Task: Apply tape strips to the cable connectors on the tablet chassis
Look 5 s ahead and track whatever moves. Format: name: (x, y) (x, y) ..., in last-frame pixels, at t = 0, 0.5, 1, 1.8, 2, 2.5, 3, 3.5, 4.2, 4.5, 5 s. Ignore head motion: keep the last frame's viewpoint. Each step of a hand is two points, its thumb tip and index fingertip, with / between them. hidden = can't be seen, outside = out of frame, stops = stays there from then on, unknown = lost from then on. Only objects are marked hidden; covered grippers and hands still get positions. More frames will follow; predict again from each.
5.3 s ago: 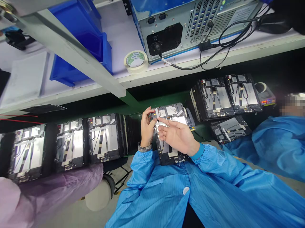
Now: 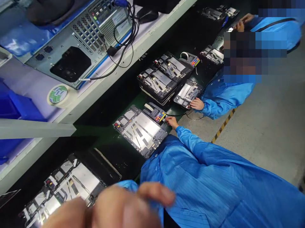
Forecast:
small white tape strip: hidden hidden hidden (169, 117) (165, 111) (118, 94) (116, 93) (118, 93) (117, 104) stops
right hand: (165, 119)/(166, 119) (164, 119)/(165, 120) (164, 121)/(168, 120) (168, 120)/(171, 117) (168, 112)/(173, 107) (133, 110)/(121, 94) (136, 110)/(117, 93) (135, 111)/(120, 94) (136, 111)/(121, 104) (136, 113)/(121, 104) (136, 113)/(124, 105)

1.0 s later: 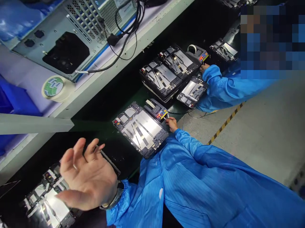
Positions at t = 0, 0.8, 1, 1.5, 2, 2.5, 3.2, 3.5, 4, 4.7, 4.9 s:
small white tape strip: hidden (170, 116) (169, 110) (122, 89) (119, 88) (121, 88) (121, 99) stops
left hand: (58, 191)/(75, 148) (126, 128)/(119, 121) (135, 112)/(130, 104) (136, 111)/(132, 104) (136, 111)/(134, 105) stops
right hand: (166, 119)/(170, 118) (169, 119)/(172, 116) (171, 112)/(176, 106) (134, 108)/(122, 90) (137, 109)/(118, 89) (137, 109)/(121, 90) (137, 109)/(122, 100) (137, 111)/(122, 101) (138, 112)/(125, 102) (138, 112)/(123, 101) (138, 112)/(121, 100)

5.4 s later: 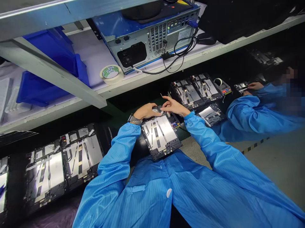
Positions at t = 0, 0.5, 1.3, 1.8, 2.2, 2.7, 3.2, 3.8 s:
small white tape strip: (162, 96) (140, 105) (130, 112) (139, 109) (142, 118) (143, 119) (143, 120) hidden
left hand: (162, 114)/(159, 109) (133, 109)/(132, 104) (141, 122)/(137, 118) (141, 122)/(136, 117) (141, 123)/(136, 115) (141, 123)/(142, 119) (141, 123)/(143, 120) (142, 121)/(142, 119)
right hand: (161, 109)/(161, 97) (150, 121)/(143, 106) (143, 117)/(131, 112) (145, 121)/(139, 112) (151, 122)/(144, 121) (151, 117)/(145, 121) (150, 125)/(144, 124) (152, 122)/(143, 121)

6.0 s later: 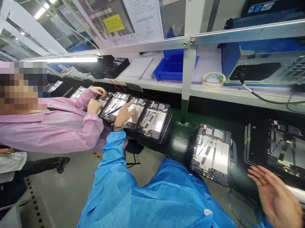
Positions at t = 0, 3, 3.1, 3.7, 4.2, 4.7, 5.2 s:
small white tape strip: hidden (270, 138) (263, 133) (260, 129) (241, 117) (233, 121) (228, 118)
left hand: (134, 109)/(131, 104) (213, 143)/(219, 139) (219, 138)/(222, 133) (230, 137)/(230, 130) (226, 138)/(225, 129) (227, 139)/(223, 130) (226, 139)/(222, 131)
right hand: (263, 172)/(260, 166) (252, 146)/(266, 143) (244, 143)/(260, 137) (236, 137)/(253, 131) (228, 139)/(238, 121) (232, 140)/(231, 125) (224, 138)/(224, 123)

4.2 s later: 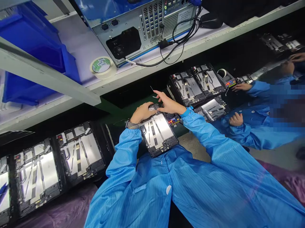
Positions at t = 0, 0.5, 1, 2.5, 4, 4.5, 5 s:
small white tape strip: (152, 89) (150, 95) (147, 95) (161, 92) (125, 113) (134, 102) (138, 111)
left hand: (157, 111)/(154, 103) (157, 112)/(153, 105) (156, 112)/(153, 107) (159, 114)/(153, 106) (138, 122)/(134, 117) stops
right hand: (158, 111)/(153, 92) (160, 110)/(151, 99) (156, 112)/(148, 100) (158, 109)/(162, 95) (140, 117)/(127, 116) (142, 115)/(133, 107) (146, 123)/(136, 114)

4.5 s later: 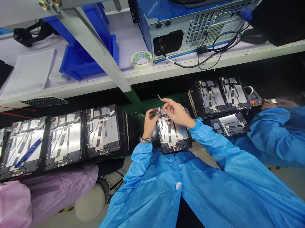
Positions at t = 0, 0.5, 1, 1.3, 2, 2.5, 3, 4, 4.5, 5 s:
small white tape strip: (159, 97) (160, 107) (160, 110) (161, 110) (159, 113) (159, 113) (160, 114) hidden hidden hidden
right hand: (165, 111)/(160, 101) (166, 119)/(160, 108) (164, 123)/(161, 110) (164, 122)/(161, 112) (169, 118)/(161, 115) (169, 116)/(161, 115) (167, 120)/(162, 116) (166, 120)/(162, 119) (197, 124)/(192, 121) (184, 137)/(186, 125)

